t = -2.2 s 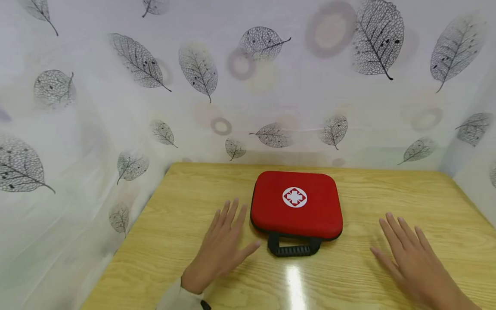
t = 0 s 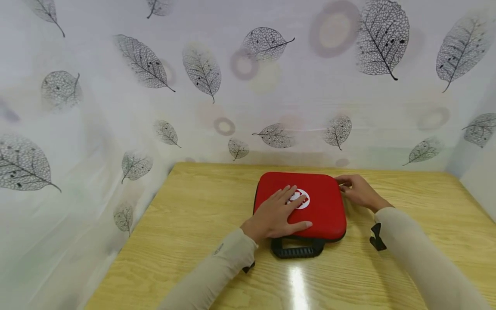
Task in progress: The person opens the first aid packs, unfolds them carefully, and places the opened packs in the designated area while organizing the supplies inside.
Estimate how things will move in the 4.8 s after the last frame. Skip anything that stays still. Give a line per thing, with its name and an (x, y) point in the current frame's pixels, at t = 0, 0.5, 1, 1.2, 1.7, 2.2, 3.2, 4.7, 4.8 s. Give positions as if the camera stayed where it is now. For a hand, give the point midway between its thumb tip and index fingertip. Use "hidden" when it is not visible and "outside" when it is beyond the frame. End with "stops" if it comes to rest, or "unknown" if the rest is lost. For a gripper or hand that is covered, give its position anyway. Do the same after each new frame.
right hand: (336, 185) (336, 187) (335, 189) (334, 189) (336, 188) (338, 189) (345, 205) (346, 243) (346, 244)

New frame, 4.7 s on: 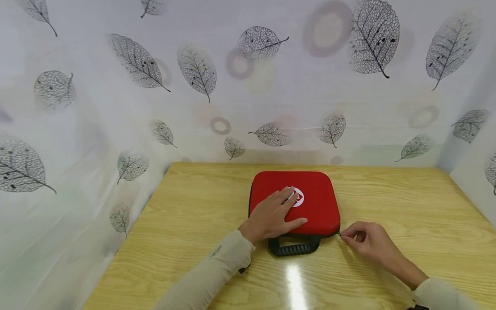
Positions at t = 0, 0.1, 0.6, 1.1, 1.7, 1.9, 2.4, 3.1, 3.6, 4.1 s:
red first aid kit case: (295, 206) (295, 206) (295, 205) (295, 205) (287, 205) (283, 205) stops
right hand: (341, 238) (341, 240) (334, 245) (331, 245) (333, 228) (333, 222) (333, 210) (325, 195) (322, 189) (320, 187)

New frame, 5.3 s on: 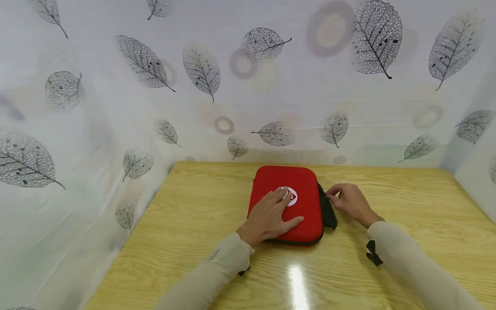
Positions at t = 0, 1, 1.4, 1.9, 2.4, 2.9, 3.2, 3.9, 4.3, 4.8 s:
right hand: (328, 196) (330, 205) (333, 215) (334, 230) (333, 243) (323, 249) (318, 252) (323, 246) (331, 233) (336, 217)

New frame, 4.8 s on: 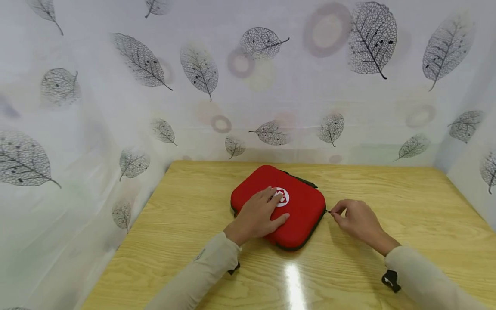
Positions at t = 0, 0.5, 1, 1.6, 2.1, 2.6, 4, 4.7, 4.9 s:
right hand: (333, 215) (332, 203) (329, 195) (330, 197) (332, 208) (334, 222) (327, 245) (330, 233) (330, 227)

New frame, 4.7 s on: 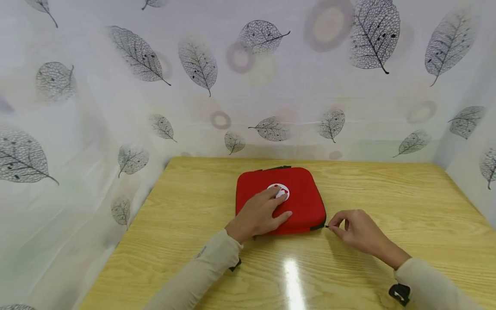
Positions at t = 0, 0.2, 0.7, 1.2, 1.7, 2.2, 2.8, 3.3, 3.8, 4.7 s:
left hand: (288, 206) (285, 206) (283, 207) (286, 211) (293, 212) (298, 210) (299, 208) (289, 205) (258, 212) (254, 239)
right hand: (330, 229) (330, 223) (332, 204) (327, 191) (321, 183) (321, 182) (324, 189) (327, 186) (327, 190) (314, 207)

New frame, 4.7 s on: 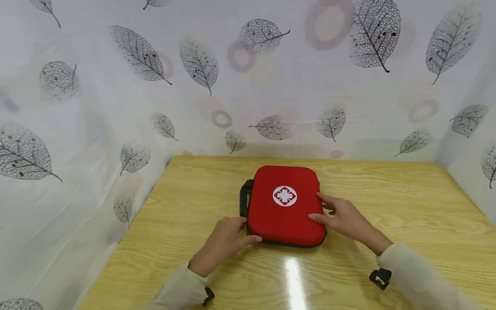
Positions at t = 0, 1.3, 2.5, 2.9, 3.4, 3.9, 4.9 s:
red first aid kit case: (285, 206) (289, 198) (294, 194) (296, 194) (302, 197) (310, 197) (305, 199)
left hand: (254, 237) (265, 212) (293, 201) (296, 199) (267, 206) (249, 219) (233, 219)
right hand: (313, 205) (321, 203) (297, 198) (303, 194) (325, 188) (356, 186) (386, 207)

